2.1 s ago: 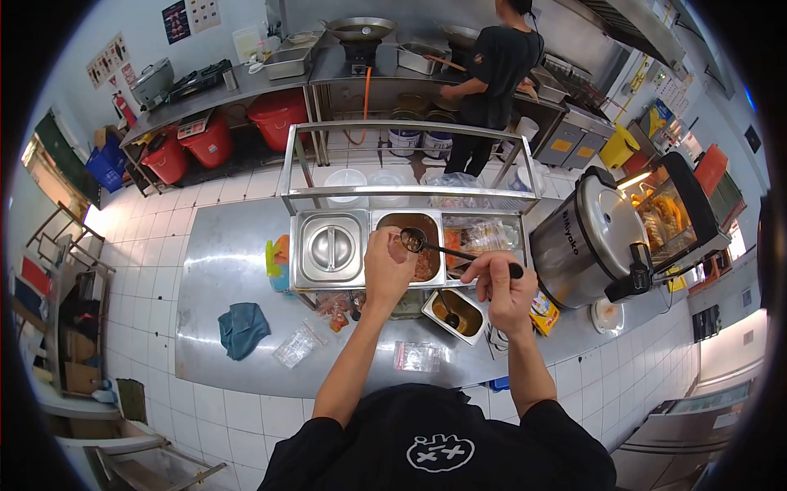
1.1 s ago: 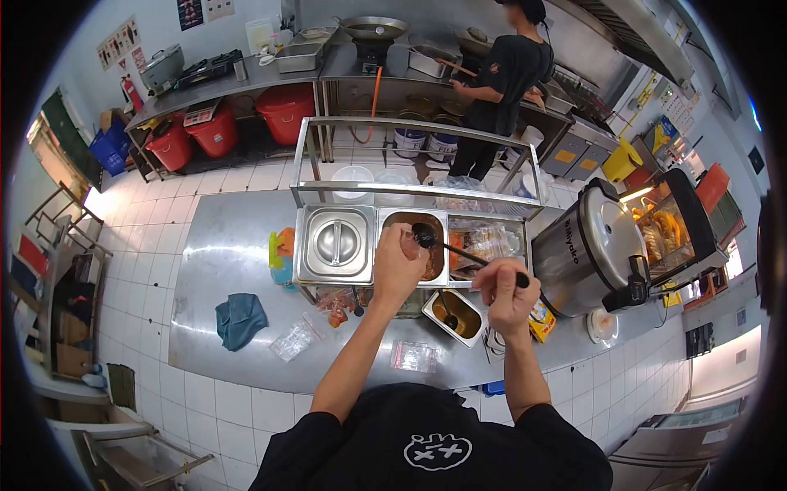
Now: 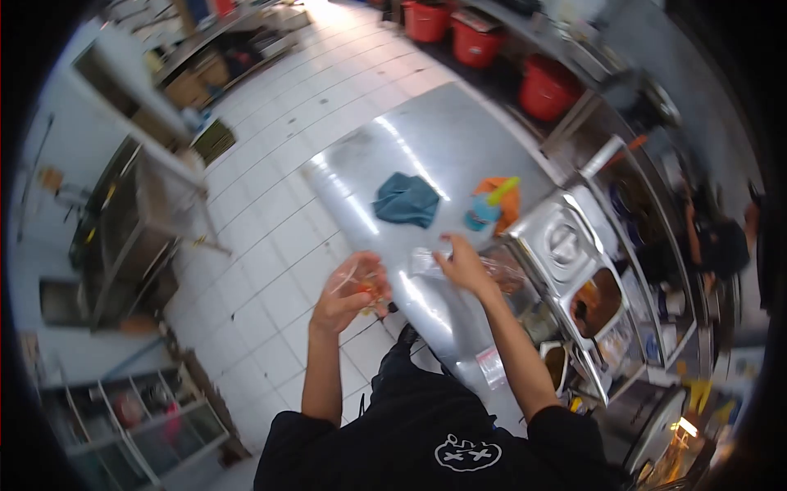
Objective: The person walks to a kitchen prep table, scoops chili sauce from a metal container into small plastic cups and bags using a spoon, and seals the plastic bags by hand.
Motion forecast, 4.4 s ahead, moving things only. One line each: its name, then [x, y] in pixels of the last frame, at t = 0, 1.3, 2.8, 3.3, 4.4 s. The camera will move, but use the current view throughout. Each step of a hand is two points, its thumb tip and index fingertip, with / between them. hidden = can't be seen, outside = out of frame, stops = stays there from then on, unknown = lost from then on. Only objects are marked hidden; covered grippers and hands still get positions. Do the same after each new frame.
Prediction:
small clear plastic bag with chili sauce: [366, 290] hidden [503, 358] [539, 377] [528, 379]
teal cloth: [407, 200] [446, 255] [526, 252] stops
left hand: [371, 300]/[378, 256] [447, 280]/[432, 217] [514, 395]/[559, 341] [548, 397]/[560, 385] [539, 383]/[546, 381]
right hand: [436, 255]/[445, 237] [491, 259]/[480, 261] [531, 361]/[528, 356] [561, 415]/[558, 412] [552, 399]/[555, 399]

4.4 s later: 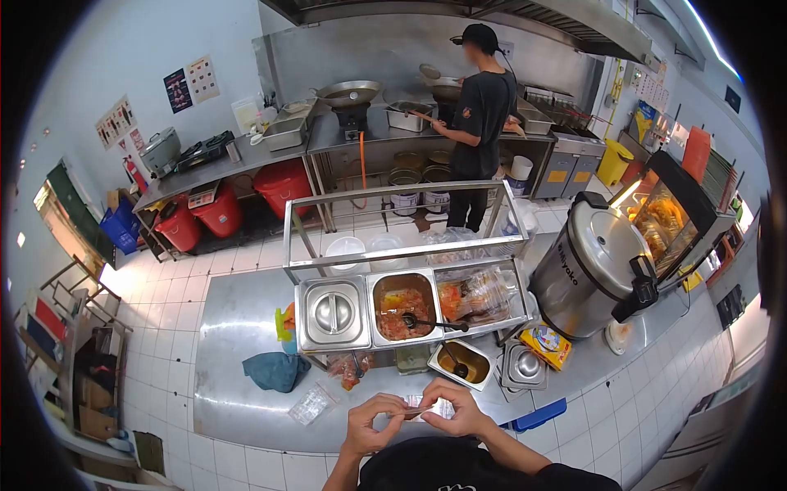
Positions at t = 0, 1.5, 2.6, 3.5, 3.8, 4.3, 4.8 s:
small clear plastic bag with chili sauce: [412, 412] [428, 427] [418, 427] [369, 367] stops
teal cloth: [275, 371] [275, 371] [275, 371] [275, 366] [300, 388] [341, 450] [280, 407]
left hand: [401, 417]/[400, 412] [417, 430]/[419, 424] [411, 426]/[409, 421] [288, 374]/[276, 368] [290, 406]/[287, 405] [338, 449]/[332, 440] [259, 411]/[244, 401]
right hand: [424, 414]/[426, 411] [432, 427]/[434, 421] [420, 427]/[421, 423] [401, 419]/[399, 411] [377, 409]/[374, 398] [338, 451]/[337, 448] [405, 423]/[401, 421]

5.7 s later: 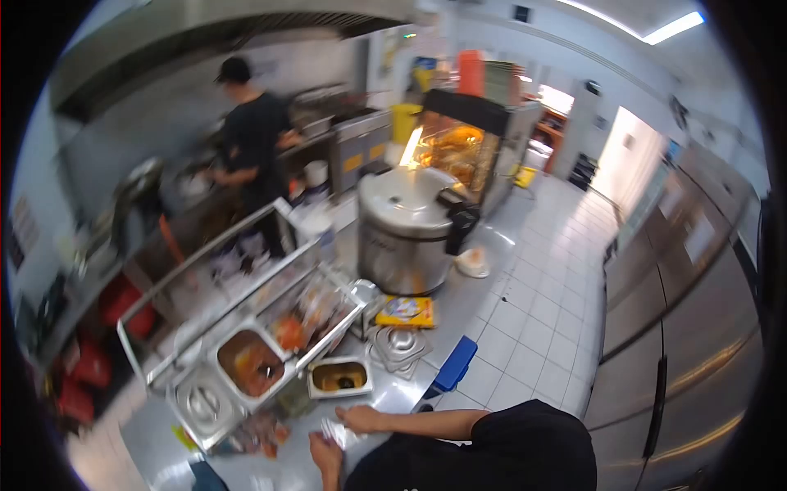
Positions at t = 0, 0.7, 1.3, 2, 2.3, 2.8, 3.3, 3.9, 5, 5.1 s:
left hand: [331, 439]/[324, 436] [335, 439]/[337, 439] [333, 442]/[333, 439] [334, 435]/[335, 435] [334, 437]/[334, 436] [338, 439]/[339, 439] [339, 440]/[343, 448] [336, 442]/[325, 445] [350, 444]/[330, 435] [342, 444]/[324, 437]
right hand: [345, 426]/[341, 414] [344, 433]/[346, 433] [344, 429]/[349, 425] [335, 443]/[336, 430] [337, 443]/[334, 434] [343, 444]/[339, 437] [342, 439]/[347, 440] [350, 438]/[359, 433] [342, 439]/[339, 426] [341, 444]/[334, 433]

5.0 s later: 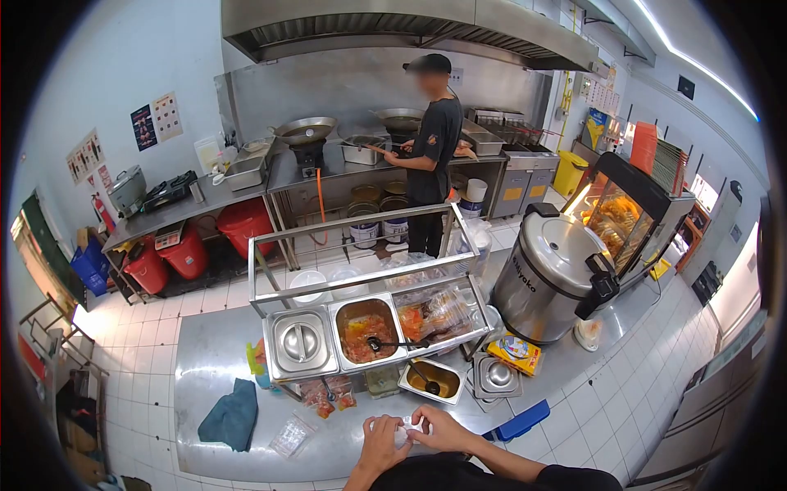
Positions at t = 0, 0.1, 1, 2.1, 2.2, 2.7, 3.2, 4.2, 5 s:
black long-handled spoon: [397, 344] [397, 344] [397, 344] [377, 329] [370, 331] [368, 334] [371, 342] [362, 360] [355, 347]
small clear plastic bag: [405, 428] [401, 430] hidden [350, 442] [342, 440] [336, 439] [340, 437] stops
left hand: [412, 441]/[402, 425] [405, 438]/[395, 424] [405, 445]/[406, 434] [364, 436]/[360, 433] [357, 433]/[353, 430] [349, 430]/[345, 429] [354, 429]/[350, 427] stops
right hand: [410, 433]/[414, 421] [410, 437]/[410, 425] [400, 469]/[403, 457] [380, 327]/[376, 328] [376, 328]/[372, 330] [371, 328]/[371, 332] [372, 342]/[369, 339] [379, 378]/[372, 373] [354, 352]/[352, 349]

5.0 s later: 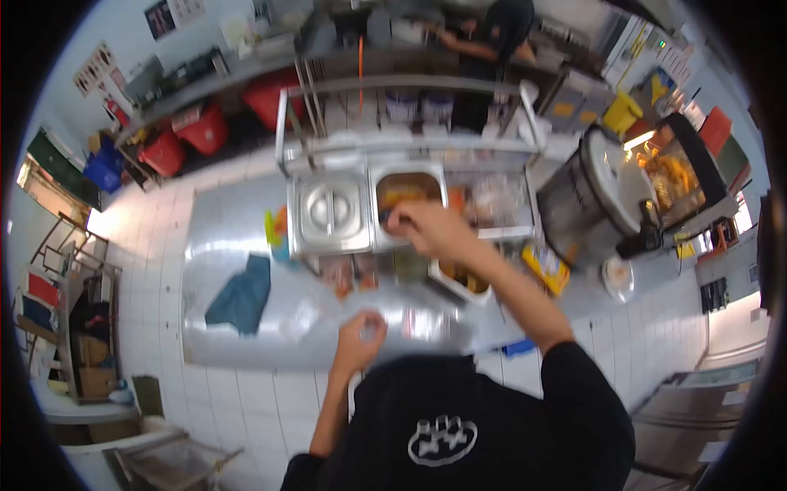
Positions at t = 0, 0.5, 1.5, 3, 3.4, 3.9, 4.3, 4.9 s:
black long-handled spoon: [398, 221] [404, 227] [401, 192] [442, 205] [434, 209] [431, 211] [440, 212] [453, 213]
right hand: [400, 227]/[397, 222] [404, 234]/[408, 231] [406, 190]/[404, 194] [459, 186]/[450, 198] [449, 192]/[444, 207] [447, 193]/[440, 207] [461, 191]/[453, 207] [474, 185]/[471, 202]

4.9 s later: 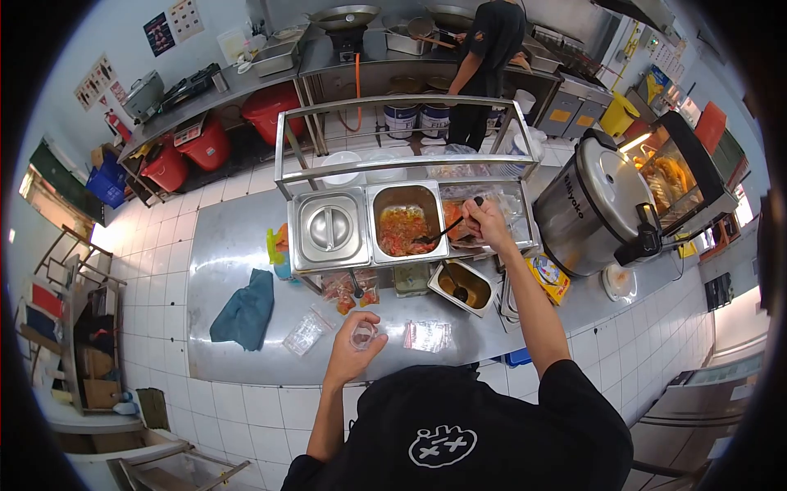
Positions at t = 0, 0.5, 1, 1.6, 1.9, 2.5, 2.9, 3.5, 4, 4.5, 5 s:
black long-handled spoon: [449, 228] [467, 221] [468, 222] [468, 222] [468, 222] [464, 220] [473, 219] [469, 243] [473, 226] [491, 196] [492, 184]
small clear plastic bag: [362, 336] [373, 329] [422, 321] [429, 323] [433, 324] [440, 326] [436, 325] [409, 305] [408, 283] [423, 232] [435, 209]
open metal container of chili sauce: [407, 221] [434, 219] stops
left hand: [385, 340]/[378, 323] [397, 333]/[391, 320] [434, 331]/[430, 314] [466, 333]/[474, 319] [455, 331]/[458, 319] [452, 321]/[449, 315] [453, 322]/[448, 311] [432, 302]/[423, 290] [431, 285]/[423, 272] [439, 238]/[429, 224] [449, 212]/[439, 197]
right hand: [469, 200]/[467, 216] [493, 195]/[488, 198] [421, 345]/[426, 334] [452, 358]/[459, 339] [455, 354]/[450, 335] [481, 194]/[473, 215] [503, 198]/[490, 210] [499, 235]/[486, 247] [500, 205]/[487, 218] [533, 184]/[521, 192] [545, 168]/[534, 176]

